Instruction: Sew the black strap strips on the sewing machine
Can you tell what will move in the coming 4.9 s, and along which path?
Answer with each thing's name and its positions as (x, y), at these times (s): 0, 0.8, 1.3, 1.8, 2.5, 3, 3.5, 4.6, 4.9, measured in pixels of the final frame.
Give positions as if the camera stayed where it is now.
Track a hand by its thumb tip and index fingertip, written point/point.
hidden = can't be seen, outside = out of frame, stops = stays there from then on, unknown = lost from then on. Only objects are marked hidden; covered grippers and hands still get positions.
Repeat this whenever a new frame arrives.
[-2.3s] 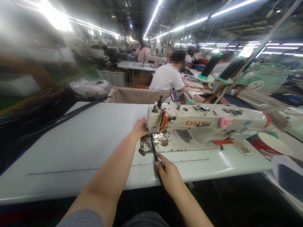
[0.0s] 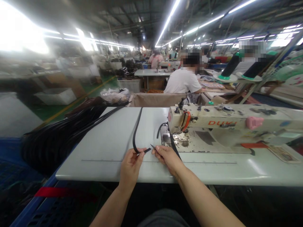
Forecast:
thread snips: (154, 148) hidden hidden hidden (176, 164) (184, 161) (183, 162) stops
black strap strip: (134, 136) (109, 125) hidden hidden hidden hidden hidden hidden hidden
black strap strip: (173, 145) (172, 139) (170, 136) (171, 138) (174, 150) (177, 156) (177, 153) (174, 138) (173, 138)
left hand: (143, 153)/(142, 151) (81, 145)/(84, 141) unknown
right hand: (155, 144)/(153, 153) (178, 160)/(175, 150) (175, 158)/(174, 149) (176, 158)/(175, 149) (178, 162)/(176, 151) (181, 159)/(178, 154) (182, 161)/(178, 159) stops

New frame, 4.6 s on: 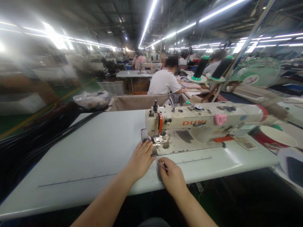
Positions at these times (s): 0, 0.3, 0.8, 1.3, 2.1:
black strap strip: (153, 141) (153, 140) (148, 131) (144, 123) (137, 124)
left hand: (154, 155)/(154, 145) (152, 152)/(154, 143) (150, 136)/(154, 133) (149, 137)/(152, 135) (148, 145)/(150, 144)

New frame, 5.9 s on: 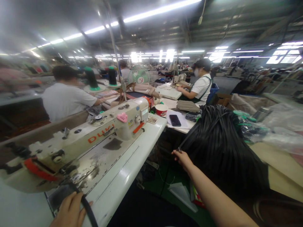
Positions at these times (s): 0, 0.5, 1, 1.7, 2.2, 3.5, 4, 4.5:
thread snips: (179, 151) (168, 149) (142, 175) (119, 187) (116, 185) (113, 189) (98, 201) (96, 199)
black strap strip: (88, 208) (86, 212) (98, 208) (83, 194) (73, 186) (70, 182) hidden hidden
black strap strip: (185, 141) (166, 137) (122, 168) (99, 186) (97, 186) (94, 188) (77, 195) (76, 193)
left hand: (83, 201)/(82, 193) (79, 207)/(85, 190) (79, 201)/(85, 189) (77, 200)/(84, 189) (78, 200)/(85, 190) (70, 193)/(72, 185) (71, 169)/(62, 161) (65, 174)/(68, 168)
right hand: (173, 148)/(173, 152) (161, 148)/(161, 151) (133, 180)/(130, 175) (106, 193)/(107, 186) (104, 192)/(104, 185) (102, 194)/(101, 189) (93, 203)/(86, 195) (91, 200)/(86, 192)

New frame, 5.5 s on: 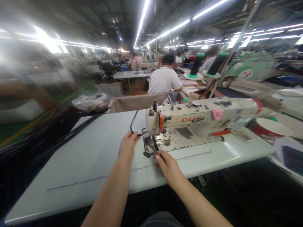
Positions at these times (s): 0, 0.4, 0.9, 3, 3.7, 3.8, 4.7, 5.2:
thread snips: (159, 156) (144, 153) (136, 154) hidden hidden hidden hidden hidden
black strap strip: (132, 125) (122, 133) (118, 141) (58, 144) hidden hidden hidden hidden
left hand: (138, 131)/(136, 134) (131, 146)/(128, 145) (127, 159)/(125, 157) outside (150, 152)/(154, 145) (151, 152)/(157, 146) (150, 150)/(156, 145) (152, 153)/(156, 145)
right hand: (156, 155)/(155, 158) (143, 150)/(142, 158) (136, 151)/(137, 161) (160, 158)/(159, 149) (161, 160)/(159, 150) stops

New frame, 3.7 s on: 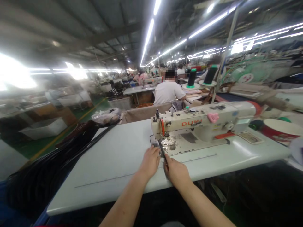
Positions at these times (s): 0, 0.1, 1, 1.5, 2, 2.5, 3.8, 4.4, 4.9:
black strap strip: (162, 151) (163, 153) (164, 152) (163, 152) (162, 152) (158, 144) (150, 127) (144, 132) (145, 134)
left hand: (158, 158)/(160, 151) (159, 157)/(163, 151) (158, 157)/(163, 152) (159, 158)/(163, 151) (160, 159)/(163, 152) (159, 154)/(162, 148) (157, 145)/(158, 142) (156, 149)/(158, 148) (162, 154)/(163, 153)
right hand: (167, 164)/(165, 155) (168, 164)/(165, 156) (171, 166)/(165, 155) (169, 164)/(165, 154) (170, 165)/(166, 160) (170, 165)/(166, 163) (172, 167)/(167, 165) stops

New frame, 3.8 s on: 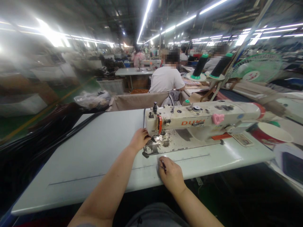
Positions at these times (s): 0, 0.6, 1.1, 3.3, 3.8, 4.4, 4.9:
thread snips: (163, 166) (162, 166) (162, 165) outside outside (267, 217) (256, 205)
black strap strip: (144, 118) (136, 124) (137, 126) hidden hidden (154, 164) (156, 169)
black strap strip: hidden hidden hidden hidden outside outside (289, 216)
left hand: (150, 138)/(151, 135) (149, 142)/(150, 141) (154, 148)/(155, 146) unknown
right hand: (163, 164)/(159, 162) (163, 165)/(159, 162) (163, 166)/(159, 163) (274, 221)/(274, 225) (302, 216)/(283, 214) (252, 199)/(249, 203) (247, 190)/(242, 193)

